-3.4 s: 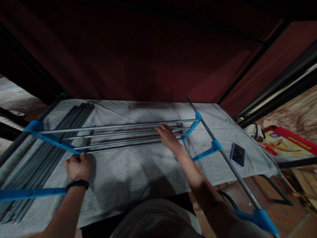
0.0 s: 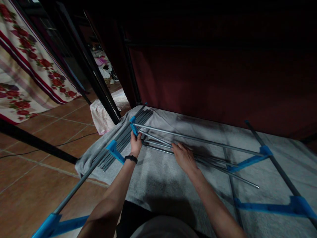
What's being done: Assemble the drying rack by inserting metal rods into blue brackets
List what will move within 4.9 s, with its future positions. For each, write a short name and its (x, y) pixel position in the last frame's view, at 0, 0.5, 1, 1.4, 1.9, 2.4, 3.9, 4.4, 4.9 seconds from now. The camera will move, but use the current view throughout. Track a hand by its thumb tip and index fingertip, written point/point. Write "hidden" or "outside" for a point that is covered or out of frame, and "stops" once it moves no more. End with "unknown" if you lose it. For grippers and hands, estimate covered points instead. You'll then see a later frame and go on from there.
rack side frame with blue brackets: (115, 152) (116, 152) (115, 153) (115, 152) (115, 152) (115, 152) (130, 160) stops
set of shiny metal rods: (191, 151) (190, 152) (189, 152) (188, 152) (188, 151) (188, 151) (179, 144) stops
left hand: (140, 134)/(137, 129) (141, 135)/(138, 130) (141, 134)/(138, 130) (140, 134)/(138, 130) (140, 135)/(138, 130) (140, 135)/(138, 130) (216, 163)/(220, 159) (244, 167)/(240, 161) (249, 165)/(242, 160)

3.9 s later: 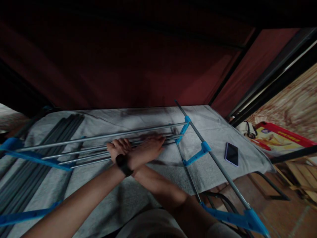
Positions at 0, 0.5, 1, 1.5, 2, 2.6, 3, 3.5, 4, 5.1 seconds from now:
set of shiny metal rods: (121, 147) (123, 146) (124, 146) (124, 145) (117, 144) (116, 145) (114, 147) (114, 145) (113, 145) (112, 143)
left hand: (161, 147)/(165, 141) (182, 138)/(180, 135) (184, 135)/(180, 134) (184, 135)/(181, 133) (177, 133)/(178, 134) (177, 134)/(179, 136) (177, 135)/(179, 134) (177, 136)/(178, 136) (172, 129)/(173, 125) (173, 126)/(175, 125)

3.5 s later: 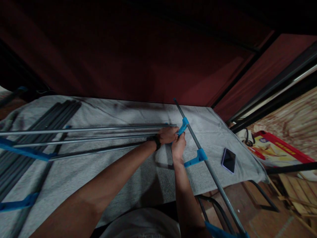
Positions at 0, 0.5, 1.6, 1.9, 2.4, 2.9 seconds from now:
left hand: (177, 136)/(177, 137) (172, 129)/(174, 125) (174, 126)/(176, 124) (178, 125)/(179, 123) (178, 125)/(178, 123) (179, 124)/(178, 127)
right hand: (178, 137)/(177, 132) (176, 135)/(179, 127) (178, 129)/(179, 125) (178, 129)/(179, 125) (180, 128)/(181, 124) (176, 128)/(177, 125)

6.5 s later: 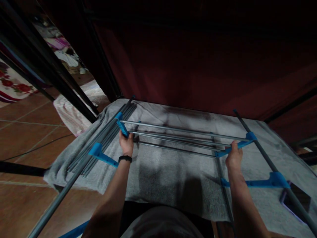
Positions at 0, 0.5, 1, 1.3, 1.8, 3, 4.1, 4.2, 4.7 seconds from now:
rack side frame with blue brackets: (103, 157) (105, 157) (108, 157) (102, 155) (103, 156) (103, 153) (104, 153) (105, 152) (109, 152)
set of shiny metal rods: (178, 139) (172, 137) (172, 135) (172, 137) (179, 139) (179, 139) (181, 139) (182, 138) (184, 138)
right hand: (236, 141)/(232, 146) (236, 141)/(230, 142) (239, 151)/(241, 148) (197, 151)/(195, 142) (188, 142)/(181, 137) stops

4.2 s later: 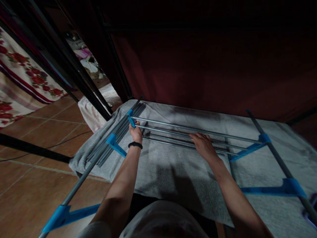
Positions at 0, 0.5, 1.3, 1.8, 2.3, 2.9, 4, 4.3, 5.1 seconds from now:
set of shiny metal rods: (187, 137) (189, 137) (187, 137) (188, 137) (182, 136) (181, 134) (186, 137) (187, 137) (189, 138)
left hand: (138, 122)/(137, 123) (141, 122)/(139, 124) (144, 123)/(142, 124) (144, 136)/(138, 131) (171, 140)/(174, 136) (172, 138)/(174, 136) (168, 141)/(174, 138) (168, 141)/(175, 139) (143, 133)/(142, 131)
right hand: (193, 140)/(187, 136) (194, 140)/(189, 136) (194, 140)/(190, 136) (216, 157)/(214, 147) (228, 168)/(238, 162) (229, 162)/(237, 157) (219, 162)/(222, 159) (212, 154)/(214, 153) (205, 146)/(205, 146)

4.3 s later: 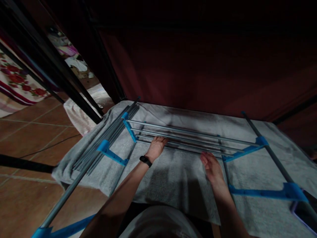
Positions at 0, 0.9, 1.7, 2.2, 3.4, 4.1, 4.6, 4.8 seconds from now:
rack side frame with blue brackets: (111, 154) (111, 153) (111, 151) (111, 151) (117, 151) (118, 151) (114, 149) (115, 148)
left hand: (162, 144)/(169, 141) (136, 137)/(136, 134) (138, 136)/(136, 134) (137, 135)/(136, 134) (140, 136)/(139, 134) (141, 136)/(139, 133) (133, 124)/(123, 115) (133, 116)/(130, 112)
right hand: (207, 156)/(208, 154) (200, 148)/(200, 148) (198, 147)/(198, 148) (198, 147)/(199, 147) (200, 148)/(201, 148) (200, 147)/(200, 147) (198, 151)/(196, 149) (197, 139)/(191, 132)

